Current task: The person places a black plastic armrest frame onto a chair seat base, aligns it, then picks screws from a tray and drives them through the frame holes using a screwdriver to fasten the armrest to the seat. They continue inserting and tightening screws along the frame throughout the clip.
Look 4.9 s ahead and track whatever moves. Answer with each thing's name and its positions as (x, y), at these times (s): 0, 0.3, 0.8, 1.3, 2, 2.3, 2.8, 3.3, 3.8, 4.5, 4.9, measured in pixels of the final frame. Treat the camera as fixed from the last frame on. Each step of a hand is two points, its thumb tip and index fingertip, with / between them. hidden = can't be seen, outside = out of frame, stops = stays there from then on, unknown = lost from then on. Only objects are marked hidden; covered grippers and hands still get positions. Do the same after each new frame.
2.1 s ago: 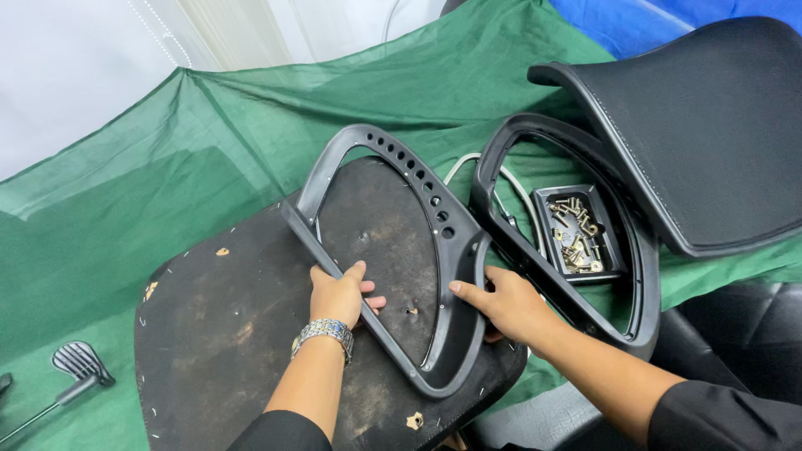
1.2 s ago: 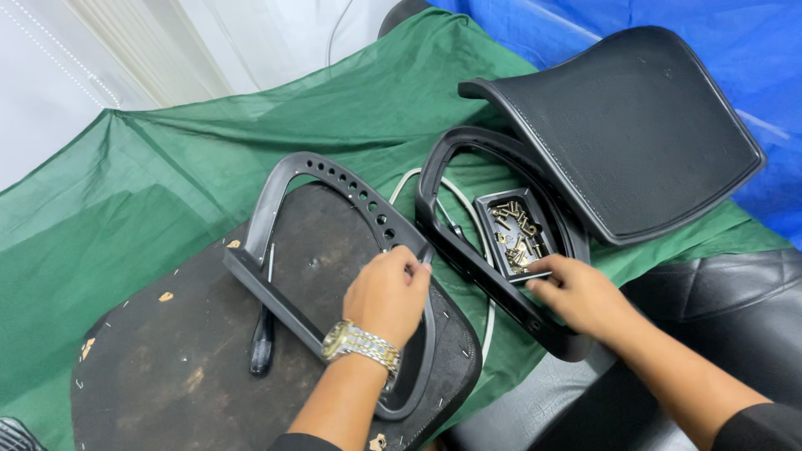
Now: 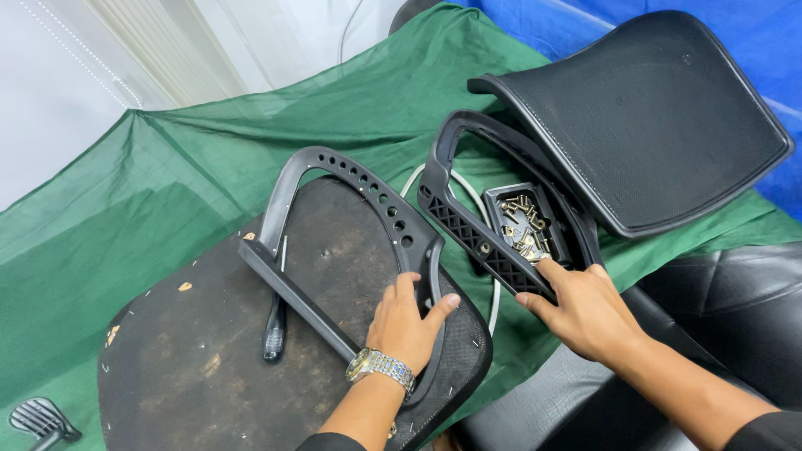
black plastic armrest frame with holes: (347, 273) (337, 282) (337, 282) (337, 282) (378, 248) (467, 187) (582, 152) (586, 125) (579, 122) (544, 113) (544, 113)
black plastic armrest frame with holes: (508, 213) (500, 210) (460, 204) (268, 279) (174, 435) (203, 407) (162, 338) (162, 338) (162, 338) (162, 338) (161, 400)
curved light grey trim strip: (474, 200) (474, 200) (474, 200) (474, 200) (474, 200) (474, 200) (474, 200) (474, 200) (474, 200) (448, 194) (461, 182)
left hand: (457, 298)/(415, 279) (426, 236)/(407, 243) (401, 218)/(388, 232) (190, 305)/(217, 311) outside (125, 426)/outside (316, 267)/(297, 252) (477, 298)/(462, 265) (475, 309)/(447, 286) (396, 306)/(379, 283) (315, 321)/(272, 295)
right hand: (518, 297)/(543, 287) (511, 306)/(534, 289) (489, 320)/(503, 294) (453, 214)/(458, 205) (435, 244)/(447, 208) (535, 195)/(561, 152) (646, 169)/(693, 133) (649, 142)/(692, 110) (652, 158)/(694, 148) (455, 204)/(464, 196) (463, 193)/(481, 191)

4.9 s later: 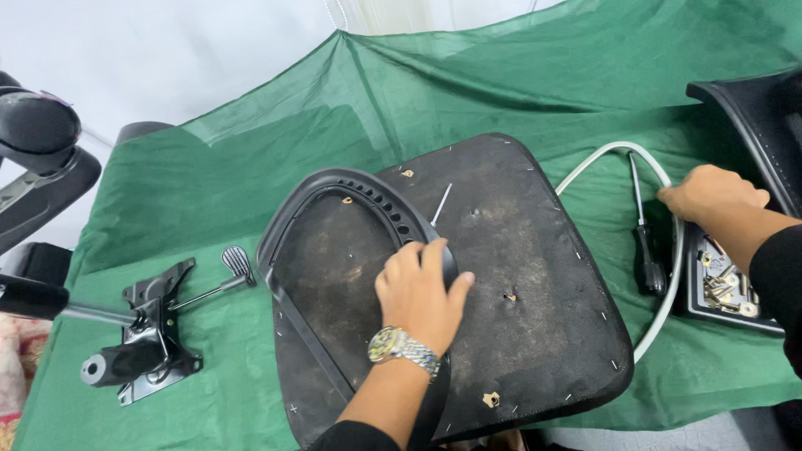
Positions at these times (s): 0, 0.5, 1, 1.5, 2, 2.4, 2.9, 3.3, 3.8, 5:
black plastic armrest frame with holes: (357, 301) (387, 301) (458, 299) (397, 331) (375, 321) (368, 325) (388, 314) (402, 307) (426, 299) (409, 308)
curved light grey trim strip: (667, 185) (775, 122) (598, 160) (447, 198) (438, 201) (412, 224) (444, 239) (444, 237) (459, 230) (472, 232)
left hand: (470, 281)/(438, 241) (480, 282)/(439, 282) (481, 264)/(494, 264) (336, 302)/(332, 273) (345, 288)/(338, 266) (364, 300)/(350, 260) (364, 295)/(344, 251) (361, 279)/(339, 240) (367, 288)/(355, 233) (360, 291)/(363, 228)
right hand: (663, 199)/(689, 204) (773, 116)/(766, 128) (570, 154)/(560, 164) (416, 192)/(423, 190) (414, 198)/(421, 196) (401, 216)/(396, 197) (364, 310)/(376, 327) (360, 317)/(368, 312) (357, 310)/(360, 261) (414, 222)/(398, 214)

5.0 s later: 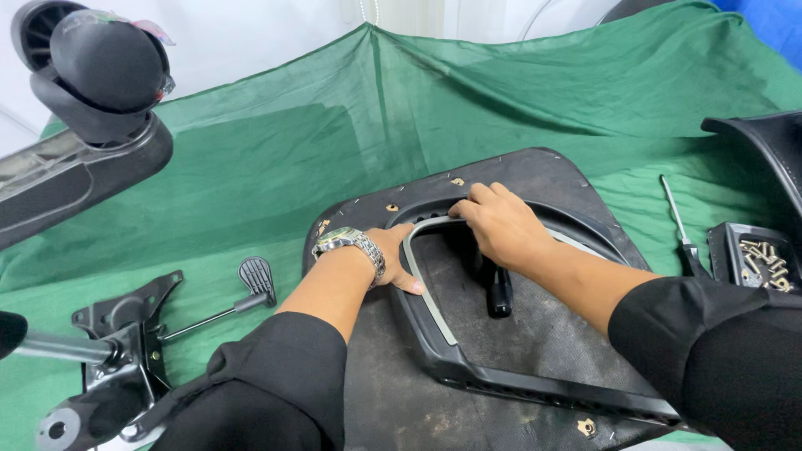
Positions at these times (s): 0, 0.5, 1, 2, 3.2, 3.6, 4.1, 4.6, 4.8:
black plastic armrest frame with holes: (526, 313) (529, 317) (534, 317) (531, 310) (527, 304) (521, 302) (503, 294) (521, 294) (520, 298)
curved light grey trim strip: (549, 233) (554, 228) (530, 234) (526, 230) (544, 238) (540, 239) (516, 232) (539, 232) (538, 237)
left hand: (421, 297)/(408, 228) (418, 297)/(405, 238) (422, 270)/(420, 231) (452, 276)/(486, 222) (487, 272)/(520, 225) (517, 270)/(532, 238) (553, 270)/(539, 255) (574, 309)/(593, 272) (575, 298)/(590, 270)
right hand: (475, 222)/(455, 213) (476, 228)/(456, 221) (482, 237)/(457, 225) (526, 242)/(519, 222) (590, 280)/(580, 252) (577, 270)/(566, 252) (611, 306)/(578, 270) (646, 338)/(604, 274) (645, 332)/(616, 279)

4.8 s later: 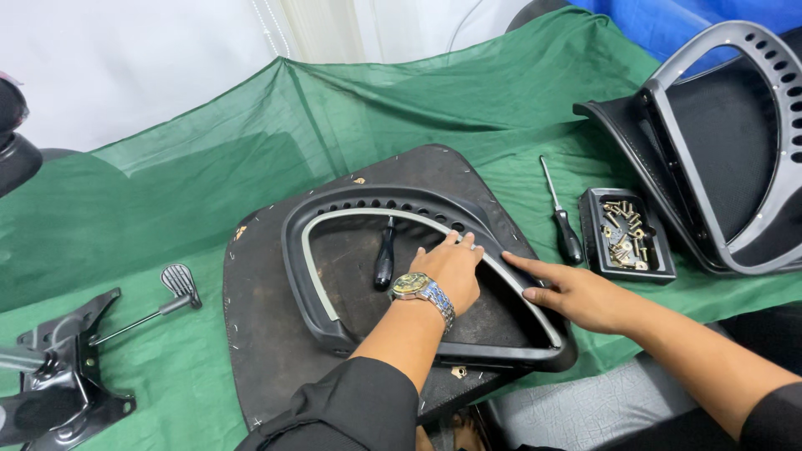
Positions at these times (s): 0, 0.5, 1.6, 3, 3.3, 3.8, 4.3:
black plastic armrest frame with holes: (420, 279) (416, 269) (413, 268) (279, 271) (337, 282) (364, 284) (372, 279)
black-handled screwdriver: (386, 244) (386, 244) (386, 244) (386, 244) (386, 244) (386, 244) (432, 277)
left hand: (465, 273)/(480, 248) (487, 266)/(453, 226) (528, 315)/(504, 290) (71, 357)/(120, 337) (189, 360)/(216, 349) (243, 344)/(260, 334) (273, 323)/(270, 384)
right hand: (521, 294)/(500, 252) (523, 284)/(519, 253) (526, 291)/(514, 251) (430, 237)/(429, 234) (472, 243)/(471, 245) (486, 258)/(513, 272) (450, 296)/(417, 283)

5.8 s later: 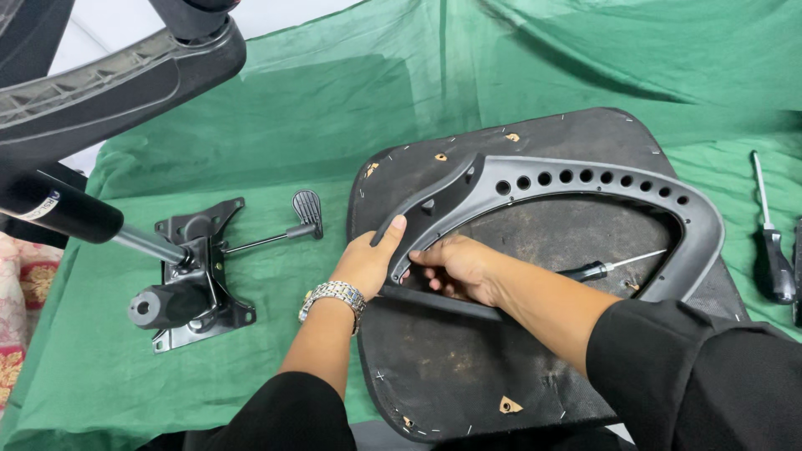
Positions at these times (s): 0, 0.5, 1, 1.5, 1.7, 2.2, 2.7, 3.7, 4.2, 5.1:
black plastic armrest frame with holes: (549, 238) (544, 245) (548, 248) (546, 250) (546, 252) (534, 249) (514, 250) (514, 250) (522, 237) (544, 246)
black-handled screwdriver: (599, 268) (599, 268) (599, 268) (599, 268) (599, 268) (599, 268) (627, 265) (594, 254) (568, 253) (568, 253)
left hand: (400, 218)/(400, 254) (406, 255)/(390, 268) (408, 261)/(398, 267) (409, 265)/(403, 267) (408, 265)/(403, 269) (458, 243)/(457, 216) (591, 292)/(586, 268) (588, 271)/(573, 264) (603, 295)/(589, 309) (610, 308)/(585, 327)
right hand: (411, 256)/(414, 268) (448, 228)/(450, 240) (488, 209)/(488, 222) (571, 187)/(565, 195) (579, 187)/(568, 193) (606, 199)/(589, 205) outside outside (641, 310)/(636, 302) (612, 272)/(609, 263)

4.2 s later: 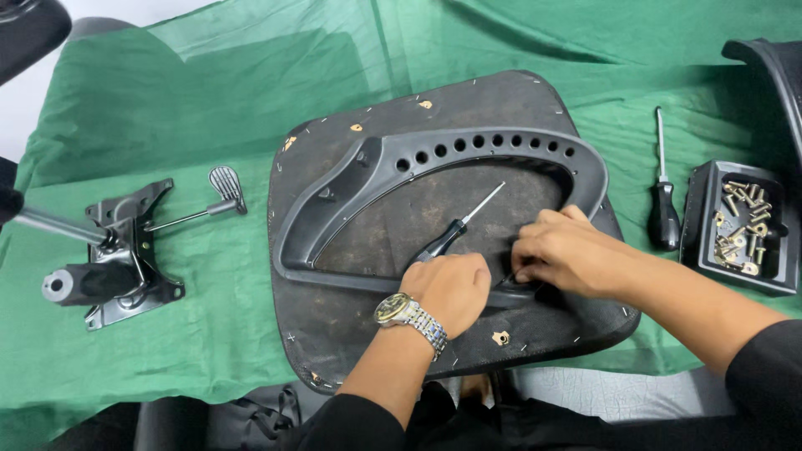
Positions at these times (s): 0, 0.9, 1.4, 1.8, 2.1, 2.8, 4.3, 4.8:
black plastic armrest frame with holes: (439, 215) (439, 223) (439, 226) (422, 227) stops
black-handled screwdriver: (456, 228) (456, 228) (466, 239) (566, 195) (554, 242) (549, 248) (526, 269) (526, 269)
left hand: (483, 268)/(478, 282) (488, 281)/(474, 300) (489, 288)/(480, 299) (503, 293)/(503, 277) (510, 284)/(512, 278) (505, 284)/(510, 283) (509, 288)/(502, 281) (508, 287)/(509, 284)
right hand: (522, 282)/(519, 275) (502, 246)/(502, 238) (470, 247)/(452, 224) (560, 193)/(612, 113) (543, 252)/(566, 183) (542, 257)/(560, 193) (509, 270)/(506, 237) (528, 271)/(536, 251)

